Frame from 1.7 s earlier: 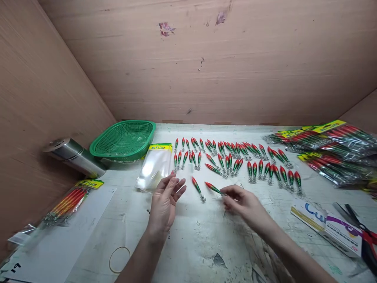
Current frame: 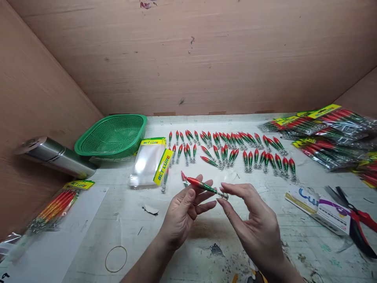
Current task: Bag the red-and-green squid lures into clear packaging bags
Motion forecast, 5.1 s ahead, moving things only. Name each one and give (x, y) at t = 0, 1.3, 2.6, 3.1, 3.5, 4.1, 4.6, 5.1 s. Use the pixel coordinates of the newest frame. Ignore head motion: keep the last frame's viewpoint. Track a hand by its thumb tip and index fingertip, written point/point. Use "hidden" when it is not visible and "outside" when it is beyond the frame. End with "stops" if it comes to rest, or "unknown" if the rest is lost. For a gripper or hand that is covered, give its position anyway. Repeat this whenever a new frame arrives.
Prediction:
clear bag with yellow header: (184, 178) (179, 185) (145, 180) (163, 180) (163, 182) (176, 189) stops
red-and-green squid lure: (201, 185) (192, 189) (143, 185) (159, 187) (159, 188) (172, 191) (175, 193) (175, 193)
red-and-green squid lure: (184, 179) hidden (183, 178) (204, 191) (221, 195) (191, 190) (183, 186) (184, 188)
left hand: (193, 188)/(200, 175) (177, 178)/(189, 169) (147, 171)/(158, 160) (164, 175)/(176, 166) (165, 175)/(176, 166) (176, 180)/(185, 169) (181, 181)/(193, 173) (183, 183)/(194, 173)
right hand: (224, 202)/(221, 188) (214, 203)/(210, 201) (184, 188)/(187, 185) (213, 190)/(211, 193) (230, 198)/(227, 198) (199, 199)/(196, 185) (212, 200)/(205, 197) (211, 197)/(209, 196)

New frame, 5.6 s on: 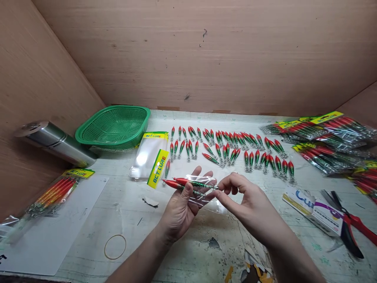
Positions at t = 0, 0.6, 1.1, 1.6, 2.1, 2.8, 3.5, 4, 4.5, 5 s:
clear bag with yellow header: (181, 182) (183, 181) (161, 177) (133, 171) (161, 174) (186, 185) (174, 178) (181, 181) stops
red-and-green squid lure: (179, 186) (180, 186) (158, 181) (129, 177) (159, 179) (182, 189) (170, 182) (177, 185) stops
red-and-green squid lure: (190, 182) (190, 181) (159, 175) (131, 170) (160, 173) (185, 182) (172, 175) (179, 179) stops
red-and-green squid lure: (167, 169) (167, 169) (167, 170) (167, 170) (228, 176) (191, 177) (174, 171) (182, 174) stops
red-and-green squid lure: (210, 159) (210, 159) (210, 159) (210, 159) (210, 159) (210, 159) (205, 169) (214, 181) (194, 173) (189, 171)
left hand: (190, 180)/(199, 169) (187, 177)/(201, 171) (159, 168)/(172, 157) (128, 163)/(142, 149) (163, 167)/(175, 158) (188, 178)/(199, 170) (175, 172)/(185, 163) (184, 175)/(193, 167) stops
right hand: (215, 189)/(220, 195) (218, 187)/(217, 185) (208, 177)/(206, 178) (167, 183)/(168, 177) (251, 183)/(246, 180) (218, 192)/(213, 180) (216, 172)/(216, 175) (230, 186)/(228, 192) (216, 187)/(209, 186) (212, 186)/(208, 185)

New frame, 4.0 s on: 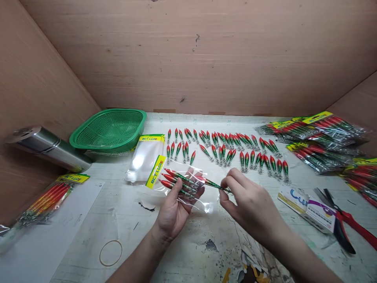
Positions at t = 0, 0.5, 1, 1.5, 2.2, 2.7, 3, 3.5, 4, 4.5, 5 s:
clear bag with yellow header: (178, 183) (177, 184) (178, 184) (172, 181) (170, 179) (169, 180) (172, 181) (174, 182) stops
red-and-green squid lure: (173, 188) (174, 189) (175, 189) (169, 187) (166, 186) (165, 189) (168, 191) (169, 192) stops
red-and-green squid lure: (176, 182) (176, 182) (177, 183) (171, 181) (168, 180) (167, 182) (170, 185) (171, 185) stops
red-and-green squid lure: (178, 176) (178, 177) (179, 177) (172, 174) (169, 175) (168, 177) (171, 179) (172, 180) stops
red-and-green squid lure: (209, 182) (189, 176) (185, 174) (175, 170) (172, 169) (171, 171) (174, 172) (176, 174) stops
red-and-green squid lure: (205, 151) (205, 151) (205, 151) (205, 151) (215, 155) (209, 183) (191, 176) (184, 175) (181, 173) stops
left hand: (180, 177)/(189, 169) (179, 178)/(190, 169) (179, 178)/(189, 170) (173, 176)/(184, 167) (167, 176)/(176, 163) (166, 176)/(175, 163) (174, 178)/(182, 163) (178, 179)/(183, 164) stops
right hand: (225, 188)/(223, 193) (212, 189)/(204, 188) (207, 188)/(203, 187) (218, 164)/(216, 165) (227, 165)/(227, 165) (237, 203)/(231, 194) (216, 195)/(208, 183) (211, 192)/(205, 183) (210, 189)/(204, 181) (209, 189)/(204, 176) (208, 188)/(208, 184)

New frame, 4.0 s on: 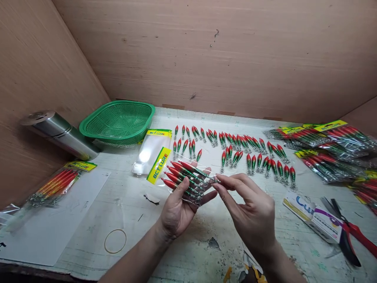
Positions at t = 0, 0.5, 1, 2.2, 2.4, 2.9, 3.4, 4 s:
clear bag with yellow header: (183, 179) (182, 180) (182, 181) (183, 182) (184, 182) (206, 199) (207, 204) (207, 204)
red-and-green squid lure: (177, 189) (178, 189) (178, 190) (178, 192) (178, 193) (198, 200) (200, 205) (200, 205)
red-and-green squid lure: (179, 182) (180, 183) (179, 184) (180, 186) (181, 186) (203, 198) (204, 204) (204, 204)
red-and-green squid lure: (181, 176) (182, 177) (182, 177) (182, 179) (183, 180) (207, 196) (209, 203) (209, 203)
red-and-green squid lure: (184, 171) (185, 171) (185, 172) (185, 173) (186, 175) (211, 194) (213, 202) (213, 202)
red-and-green squid lure: (192, 169) (191, 169) (191, 169) (192, 170) (191, 169) (216, 192) (217, 201) (217, 201)
left hand: (188, 176)/(192, 162) (189, 176)/(193, 163) (189, 177)/(193, 163) (194, 179)/(195, 164) (194, 180)/(195, 165) (216, 199)/(221, 202) (202, 231)/(193, 214) (205, 231)/(191, 213)
right hand: (221, 187)/(215, 179) (219, 188)/(216, 174) (218, 187)/(218, 182) (223, 186)/(223, 184) (222, 187)/(219, 187) (232, 211)/(230, 211) (227, 238)/(222, 242) (249, 229)/(248, 237)

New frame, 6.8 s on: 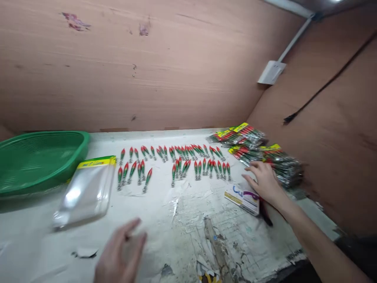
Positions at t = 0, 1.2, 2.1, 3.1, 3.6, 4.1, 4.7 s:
clear bag with yellow header: (87, 191) (89, 205) (136, 202) (140, 207) stops
red-and-green squid lure: (148, 178) (150, 175) (167, 205) (145, 211) (139, 219) (146, 215) (132, 211)
right hand: (247, 172)/(248, 171) (144, 182)/(151, 179) (176, 211)/(174, 214) (160, 217)/(153, 215) (162, 226)/(154, 221) (169, 223)/(162, 217) (162, 221)/(150, 217)

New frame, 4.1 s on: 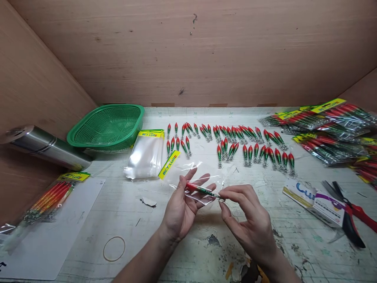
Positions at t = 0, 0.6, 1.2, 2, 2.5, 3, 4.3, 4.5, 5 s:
red-and-green squid lure: (200, 189) (189, 183) (178, 187) (179, 185) (183, 187) (181, 186) (184, 188) (182, 190) (178, 189)
red-and-green squid lure: (219, 153) (219, 153) (220, 153) (209, 183) (202, 182) (194, 184) (187, 180) (185, 185) (180, 183)
left hand: (183, 174)/(195, 168) (200, 183)/(208, 175) (182, 175)/(192, 166) (181, 173)/(191, 164) (187, 176)/(199, 167) (185, 175)/(193, 165) (189, 178)/(204, 172) (186, 176)/(196, 167) (181, 174)/(189, 165)
right hand: (224, 204)/(218, 196) (217, 200)/(207, 193) (219, 166)/(224, 169) (235, 198)/(231, 194) (224, 194)/(218, 187) (215, 196)/(209, 185) (213, 196)/(204, 198) (211, 200)/(202, 201) (223, 156)/(226, 156)

